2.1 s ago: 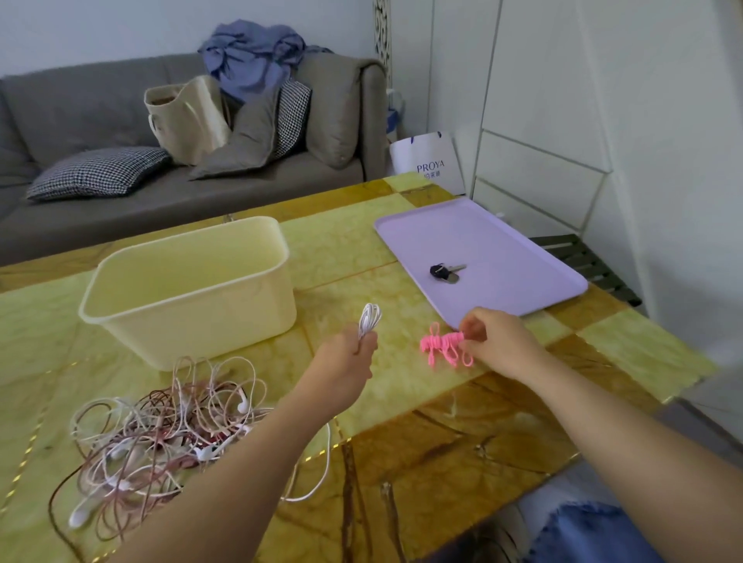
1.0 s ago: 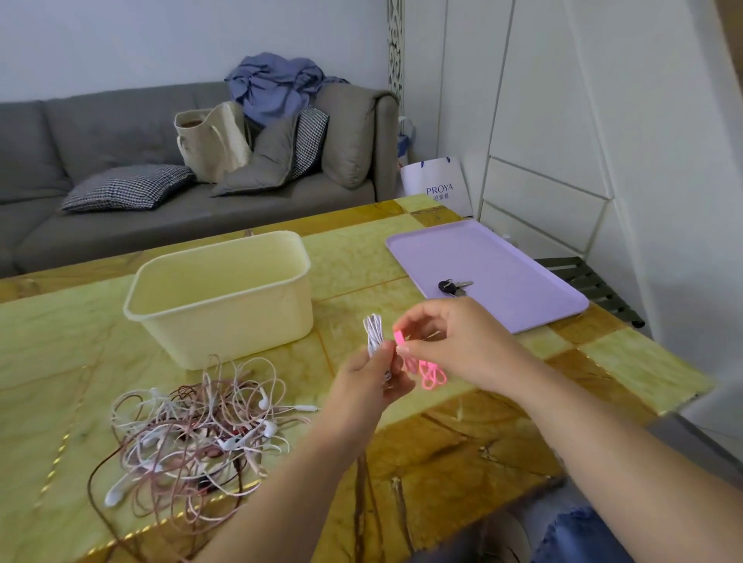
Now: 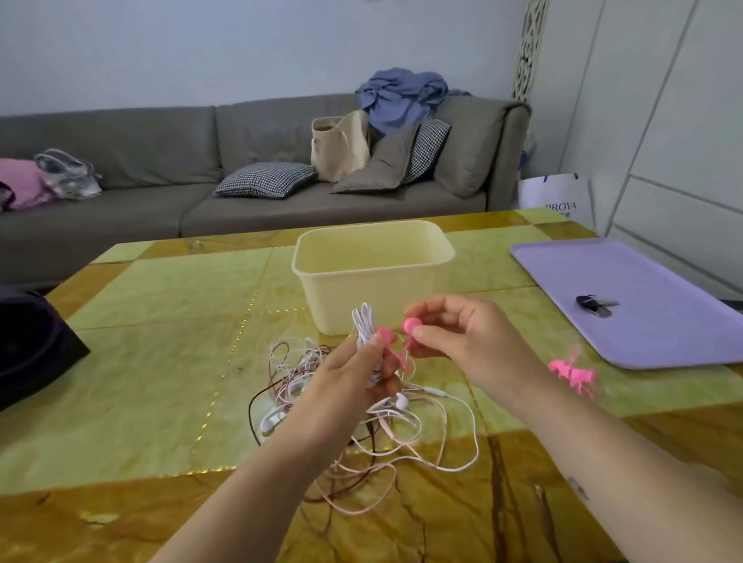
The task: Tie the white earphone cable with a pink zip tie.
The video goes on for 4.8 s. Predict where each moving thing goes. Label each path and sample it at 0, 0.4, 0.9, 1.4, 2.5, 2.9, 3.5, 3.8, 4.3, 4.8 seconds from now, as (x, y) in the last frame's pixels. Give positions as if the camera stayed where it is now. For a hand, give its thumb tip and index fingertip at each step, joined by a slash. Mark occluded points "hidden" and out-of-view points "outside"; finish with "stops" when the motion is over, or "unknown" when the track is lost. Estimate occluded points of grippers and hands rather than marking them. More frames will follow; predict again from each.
coiled white earphone cable: (367, 339) (364, 332) (388, 361) (392, 404) (404, 354) (440, 392) (426, 400) (398, 387) (381, 342) (402, 367)
pink cable tie: (402, 341) (389, 342) (453, 335) (398, 372) (402, 353) (428, 384) (425, 376) (405, 365) (378, 340) (397, 360)
left hand: (378, 334)/(396, 362) (386, 325)/(390, 346) (394, 359)/(412, 373) (407, 381)/(415, 388) (402, 345)/(422, 351) (435, 378)/(443, 397) (426, 380)/(420, 398) (409, 365)/(420, 367) (378, 328)/(391, 331) (408, 356)/(424, 355)
right hand: (409, 329)/(401, 320) (407, 335)/(385, 355) (440, 313)/(437, 312) (395, 367)/(377, 368) (423, 376)/(417, 369) (430, 398)/(424, 389) (414, 380)/(418, 382) (405, 371)/(403, 369) (401, 358)/(404, 353) (418, 377)/(410, 355)

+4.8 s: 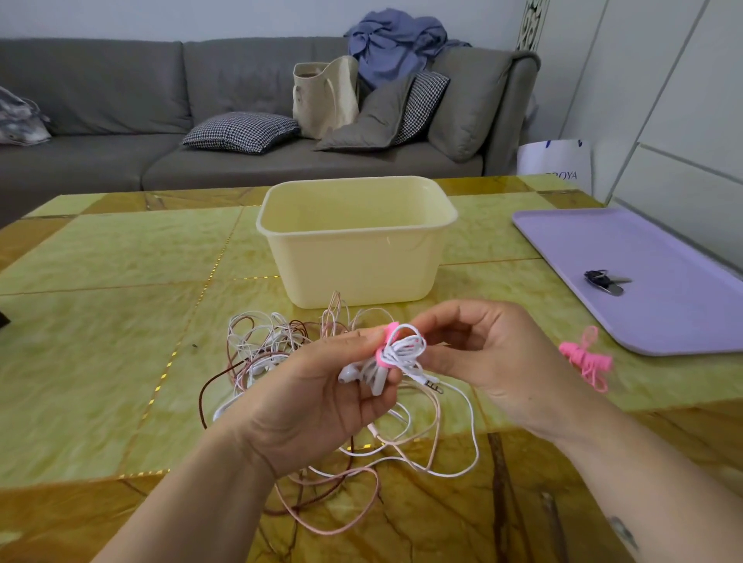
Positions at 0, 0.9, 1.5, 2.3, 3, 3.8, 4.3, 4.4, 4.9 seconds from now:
coiled white earphone cable: (392, 355) (390, 355) (393, 334) (383, 352) (387, 354) (385, 340) (374, 360) (371, 357) (396, 349)
pink cable tie: (385, 346) (385, 353) (402, 333) (398, 352) (402, 350) (393, 336) (386, 360) (385, 355) (400, 386)
left hand: (402, 343)/(421, 339) (405, 347)/(416, 357) (408, 345)/(419, 343) (394, 355)/(409, 355) (401, 351)/(399, 354) (392, 347)/(393, 334) (384, 328)/(405, 339) (381, 325)/(402, 334) (407, 347)/(412, 348)
right hand: (413, 369)/(403, 339) (394, 368)/(389, 343) (403, 337)/(408, 326) (391, 363)/(389, 356) (402, 348)/(405, 350) (399, 350)/(409, 344) (392, 367)/(381, 362) (387, 362)/(380, 357) (378, 357)/(373, 331)

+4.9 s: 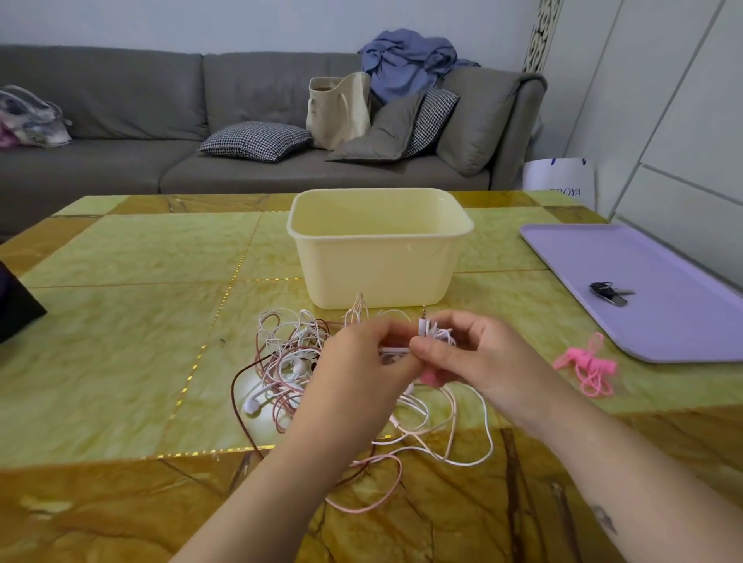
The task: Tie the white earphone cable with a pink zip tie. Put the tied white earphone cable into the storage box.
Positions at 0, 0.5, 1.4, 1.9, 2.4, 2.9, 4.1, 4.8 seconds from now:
pink cable tie: (428, 375) (420, 362) hidden hidden hidden hidden hidden hidden
white earphone cable: hidden hidden hidden hidden hidden (285, 281) (336, 264) (270, 215)
tangled pile of earphone cables: (309, 374) (309, 374) (309, 374) (344, 382) (343, 360) (320, 380) (340, 365) (345, 371)
left hand: (434, 341)/(439, 342) (426, 343)/(420, 343) (290, 350)/(320, 327) (306, 359)/(305, 315) (288, 245)/(307, 239) (245, 263)/(255, 253) (157, 312)/(194, 281) (162, 222)/(177, 213)
right hand: (411, 347)/(401, 327) (428, 341)/(415, 336) (378, 322)/(368, 319) (403, 340)/(413, 345) (423, 332)/(421, 331) (320, 247)/(320, 244) (330, 241)/(342, 240) (341, 190)/(353, 209)

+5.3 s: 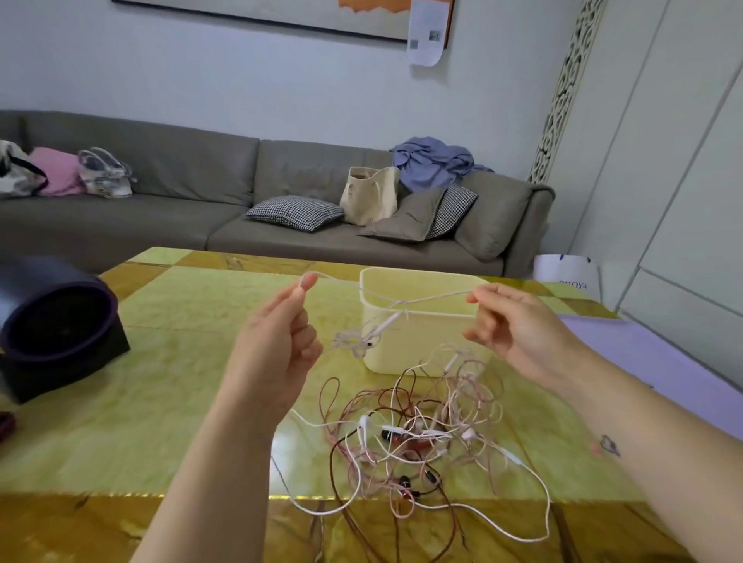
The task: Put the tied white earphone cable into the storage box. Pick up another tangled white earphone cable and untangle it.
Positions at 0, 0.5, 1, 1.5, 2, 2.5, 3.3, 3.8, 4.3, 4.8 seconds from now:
white earphone cable: (387, 319) (405, 391) (381, 404) (408, 333) (444, 194) (511, 146) (524, 207) (523, 193) (527, 209) (533, 190)
tangled pile of earphone cables: (416, 435) (418, 438) (409, 442) (427, 413) stops
left hand: (302, 290)/(316, 276) (332, 346)/(343, 328) (353, 423)/(369, 419) (372, 364)/(379, 382) (436, 244)/(439, 214) (488, 131)/(493, 162) (515, 190)/(532, 219) (502, 197)/(530, 228) (530, 233)/(524, 240) (503, 209)/(466, 193)
right hand: (473, 288)/(470, 295) (478, 336)/(476, 349) (395, 432)/(394, 432) (412, 317)/(418, 332) (463, 173)/(459, 179) (522, 161)/(518, 161) (550, 146)/(530, 162) (597, 114)/(548, 144) (540, 155)/(541, 155) (586, 97)/(528, 144)

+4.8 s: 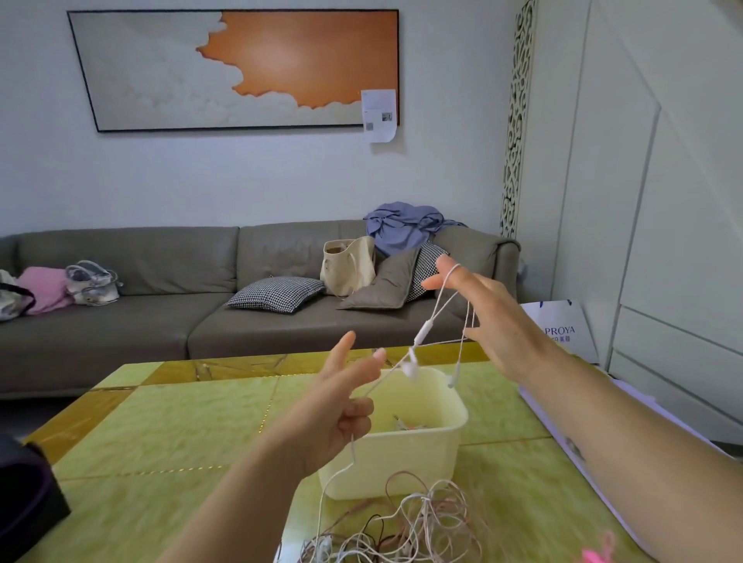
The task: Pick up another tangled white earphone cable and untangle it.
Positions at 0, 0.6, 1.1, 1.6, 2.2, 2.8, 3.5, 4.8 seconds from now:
white earphone cable: (423, 332) (412, 348) (444, 361) (445, 291) (426, 269) (462, 266) (709, 190) (550, 352)
left hand: (394, 357)/(372, 327) (458, 362)/(455, 351) (406, 344)/(417, 366) (377, 320)/(384, 316) (405, 302)/(431, 299) (440, 242)/(464, 203) (514, 348)/(532, 390) (531, 337)/(546, 348)
right hand: (437, 259)/(412, 285) (385, 280)/(373, 299) (442, 403)/(437, 386) (466, 282)/(452, 302) (402, 327)/(391, 310) (464, 268)/(455, 295) (631, 195)/(615, 222) (542, 333)/(543, 383)

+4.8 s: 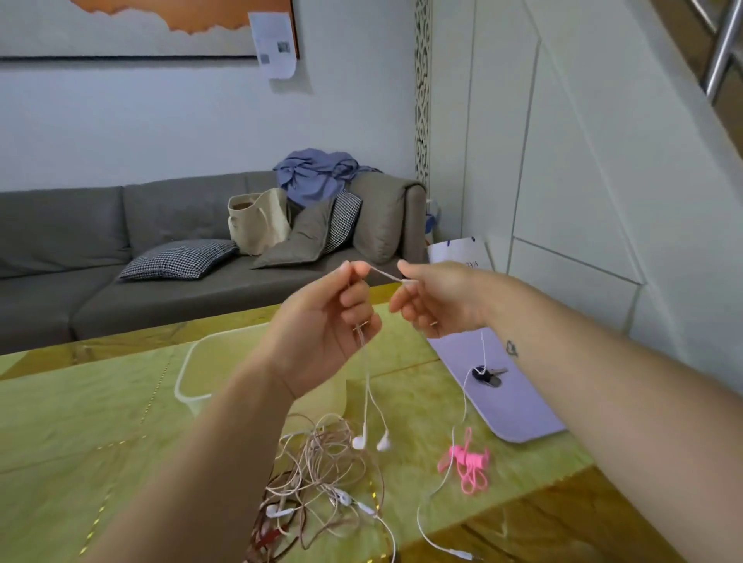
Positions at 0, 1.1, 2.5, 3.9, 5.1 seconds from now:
white earphone cable: (389, 277) (322, 307) (331, 351) (272, 382) (314, 526)
left hand: (357, 263)/(368, 272) (322, 250)/(338, 253) (337, 317)/(377, 322) (257, 348)/(284, 328) (317, 488)/(340, 508)
right hand: (396, 262)/(392, 309) (341, 261)/(335, 238) (334, 299)/(354, 324) (309, 434)/(338, 456) (304, 442)/(321, 471)

